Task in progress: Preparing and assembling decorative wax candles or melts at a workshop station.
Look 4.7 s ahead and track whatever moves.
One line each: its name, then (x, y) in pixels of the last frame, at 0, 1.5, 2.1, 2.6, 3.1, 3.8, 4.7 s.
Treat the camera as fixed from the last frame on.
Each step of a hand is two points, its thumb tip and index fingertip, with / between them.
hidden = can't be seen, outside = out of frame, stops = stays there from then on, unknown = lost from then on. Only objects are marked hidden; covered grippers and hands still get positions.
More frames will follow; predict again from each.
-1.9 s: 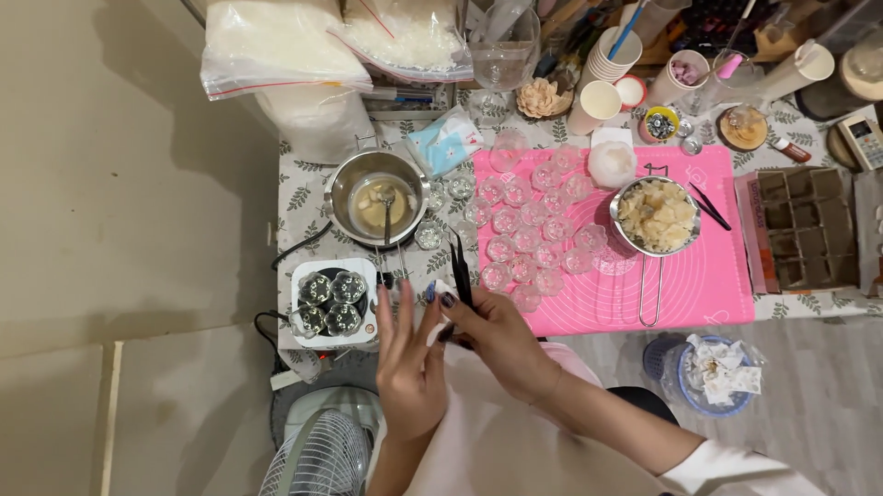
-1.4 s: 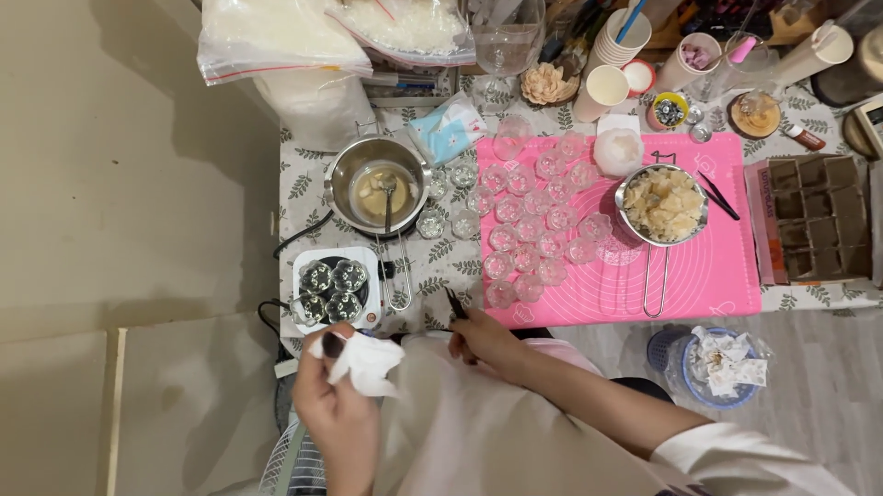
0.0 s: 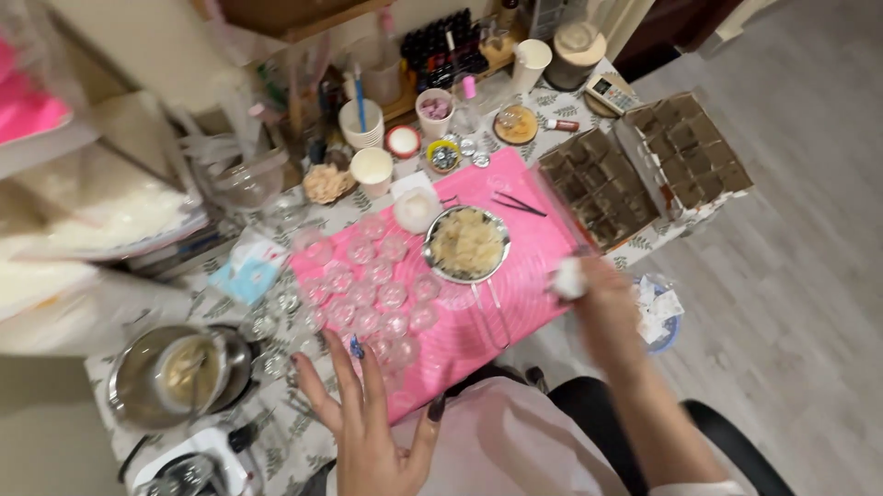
black tweezers: (520, 205) (520, 205) (520, 205) (527, 212) (485, 171) (489, 158) (489, 158)
crumpled white tissue: (568, 278) (737, 231) (749, 242) (738, 247) (662, 267) (556, 294) (592, 321)
cardboard box with dividers: (686, 152) (717, 152) (759, 165) (743, 165) (618, 221) (536, 220) (562, 245)
left hand: (436, 405)/(366, 344) (584, 249)/(555, 222) (594, 251)/(559, 221) (509, 210)/(512, 194) (471, 171)/(471, 162) (481, 183)/(455, 160) (560, 303)/(527, 291)
right hand: (588, 261)/(563, 271) (742, 210)/(730, 207) (761, 224)/(750, 216) (754, 225)/(748, 220) (681, 272)/(673, 258) (552, 276)/(543, 274) (586, 301)/(570, 308)

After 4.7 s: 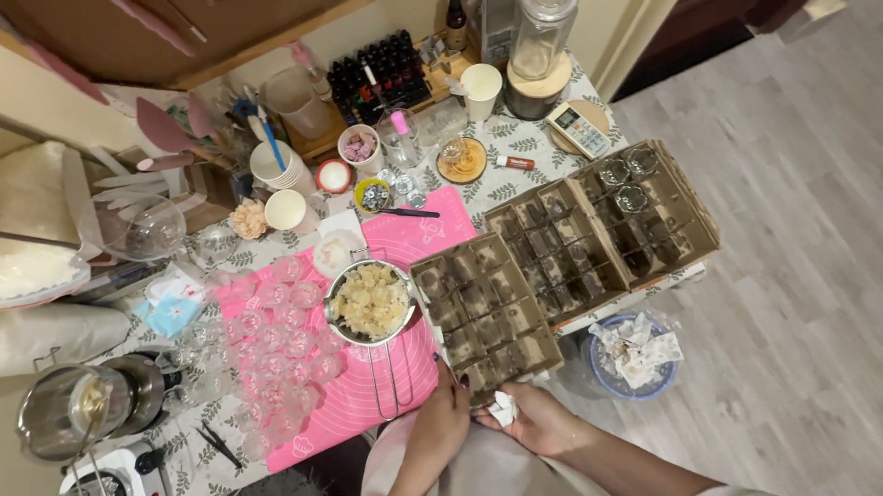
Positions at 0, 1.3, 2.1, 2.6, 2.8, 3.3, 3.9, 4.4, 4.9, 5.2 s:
crumpled white tissue: (504, 408) hidden hidden hidden hidden (661, 186) (646, 224) (624, 218) (599, 212) (593, 210)
cardboard box with dividers: (483, 317) (454, 291) stops
small scalloped glass cup: (631, 198) (631, 198) (631, 198) (631, 188) (628, 188) (621, 197) (605, 218) stops
left hand: (463, 388)/(441, 362) (435, 356)/(427, 344) (438, 366)/(438, 347) (423, 362)/(422, 342) (427, 360)/(425, 342) (424, 365)/(423, 346) (424, 363)/(421, 346) (419, 368)/(419, 343) (425, 370)/(417, 333) (423, 375)/(412, 332)
right hand: (502, 383)/(484, 388) (645, 197)/(642, 188) (630, 201)/(631, 196) (646, 177)/(646, 174) (640, 180)/(642, 175) (645, 192)/(647, 189) (634, 218)/(646, 222) (643, 220)/(647, 224) (608, 217)/(612, 211) (603, 216)/(603, 215)

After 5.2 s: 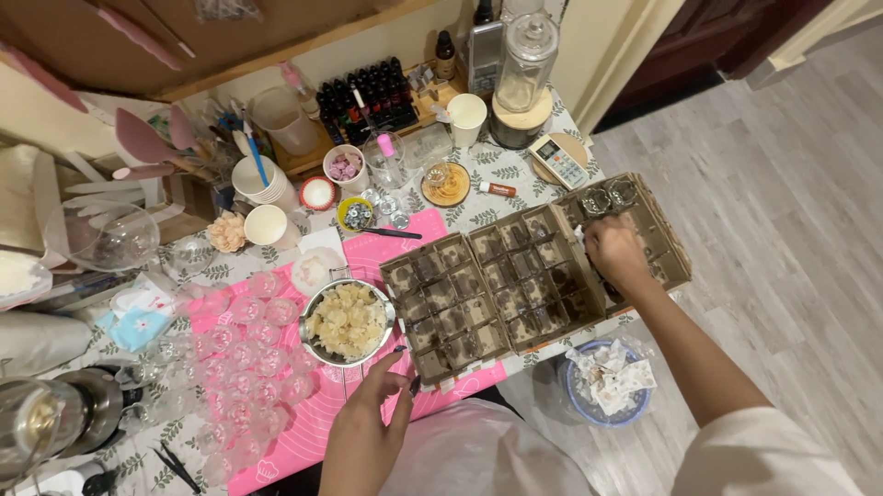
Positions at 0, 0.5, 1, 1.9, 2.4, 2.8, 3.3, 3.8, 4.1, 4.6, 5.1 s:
black tweezers: (393, 233) (393, 233) (393, 233) (542, 239) (646, 243) (586, 249) (588, 252) (589, 254) (593, 250) (601, 242) (578, 250)
crumpled white tissue: (581, 233) (587, 248) (588, 248) (590, 249) (590, 249) (581, 248) (574, 256) (572, 253) (578, 250) (587, 246) (573, 250)
left hand: (409, 395)/(398, 351) (386, 384)/(363, 344) (270, 418)/(259, 394) (191, 448)/(170, 408) (413, 364)/(406, 336) (581, 331)/(599, 300) (590, 332)/(588, 291) stops
right hand: (590, 239)/(590, 238) (610, 251)/(585, 241) (509, 238)/(513, 218) (400, 231)/(397, 225) (642, 253)/(645, 238) (603, 252)/(596, 239) (593, 258)/(600, 260) (605, 254)/(596, 256) (607, 256)/(603, 252) (615, 249)/(609, 238) (594, 254)/(600, 258)

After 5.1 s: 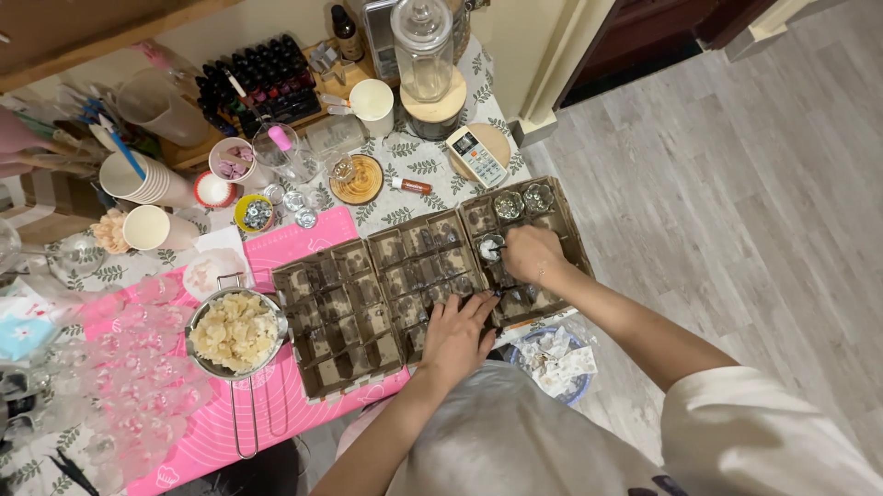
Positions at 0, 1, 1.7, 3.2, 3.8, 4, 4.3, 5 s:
black tweezers: (498, 247) (501, 241) (513, 245) (514, 213) (514, 212) (520, 211) (561, 208) (546, 201)
crumpled white tissue: (490, 248) (490, 242) (490, 249) (506, 212) (507, 212) (502, 210) (534, 200) (536, 198)
right hand: (513, 252)/(520, 256) (514, 238)/(517, 243) (524, 244)/(522, 250) (537, 216)/(540, 213) (535, 207)/(538, 209) (534, 209)/(537, 219) (574, 209)/(574, 226) (566, 201)/(553, 186)

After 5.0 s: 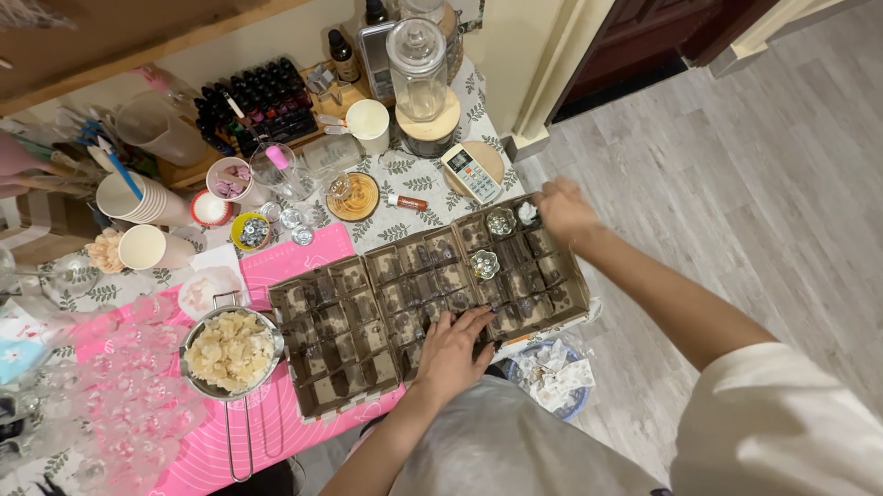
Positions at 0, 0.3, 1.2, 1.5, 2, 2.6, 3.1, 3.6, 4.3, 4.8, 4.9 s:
black tweezers: (537, 215) (543, 218) (530, 217) (546, 208) (529, 214) (547, 256) (503, 295) (488, 300) (522, 261) (508, 256) (505, 255)
crumpled white tissue: (527, 212) (532, 214) (524, 217) (533, 213) (522, 212) (532, 225) (473, 269) (460, 280) (388, 285) (380, 307) (373, 309)
left hand: (489, 348)/(488, 313) (489, 347)/(489, 313) (491, 347)/(489, 313) (490, 346)/(488, 312) (489, 346)/(487, 311) (516, 311)/(497, 257) (479, 299)/(475, 291) (470, 305)/(465, 278) (402, 304)/(392, 278) (395, 323)/(383, 300) (390, 325)/(375, 300)
right hand: (556, 215)/(543, 200) (567, 217)/(565, 211) (549, 215)/(554, 222) (569, 211)/(564, 204) (545, 212)/(546, 212) (557, 255)/(545, 251) (517, 296)/(505, 283) (499, 304)/(489, 292) (531, 271)/(534, 259) (522, 248)/(512, 244) (526, 253)/(519, 247)

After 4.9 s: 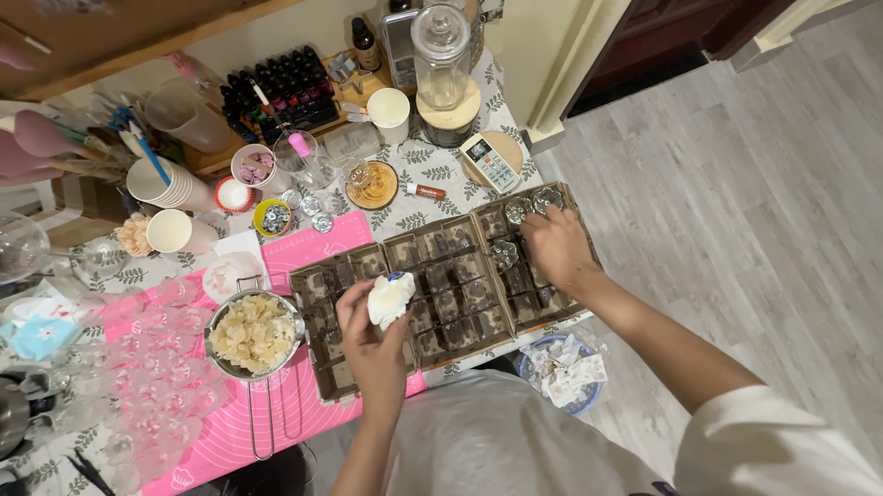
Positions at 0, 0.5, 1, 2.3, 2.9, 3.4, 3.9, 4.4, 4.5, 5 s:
black tweezers: (519, 248) (506, 243) (487, 243) (471, 240) (442, 238) (456, 225) (459, 227) (442, 264) (445, 259) (470, 244)
crumpled white tissue: (390, 298) (392, 299) (398, 295) (445, 263) (437, 262) (429, 265) (440, 267) (462, 276) (457, 270) (470, 258)
small scalloped glass cup: (504, 254) (504, 254) (504, 259) (450, 271) (435, 270) (430, 264) (437, 264) (449, 278) (450, 274) (485, 245)
left hand: (407, 314)/(392, 289) (408, 312)/(393, 287) (411, 311)/(399, 285) (423, 258)/(458, 262) (424, 267)/(431, 266) (420, 266)/(430, 267) (427, 267)/(434, 272) (442, 273)/(452, 276) (443, 269)/(456, 269) (458, 260)/(467, 260)
right hand: (541, 247)/(533, 241) (519, 247)/(516, 238) (509, 252)/(508, 240) (488, 246)/(490, 235) (464, 248)/(464, 231) (468, 246)/(470, 239) (470, 246)/(473, 234) (473, 270)/(470, 247) (477, 266)/(473, 243) (497, 251)/(496, 228)

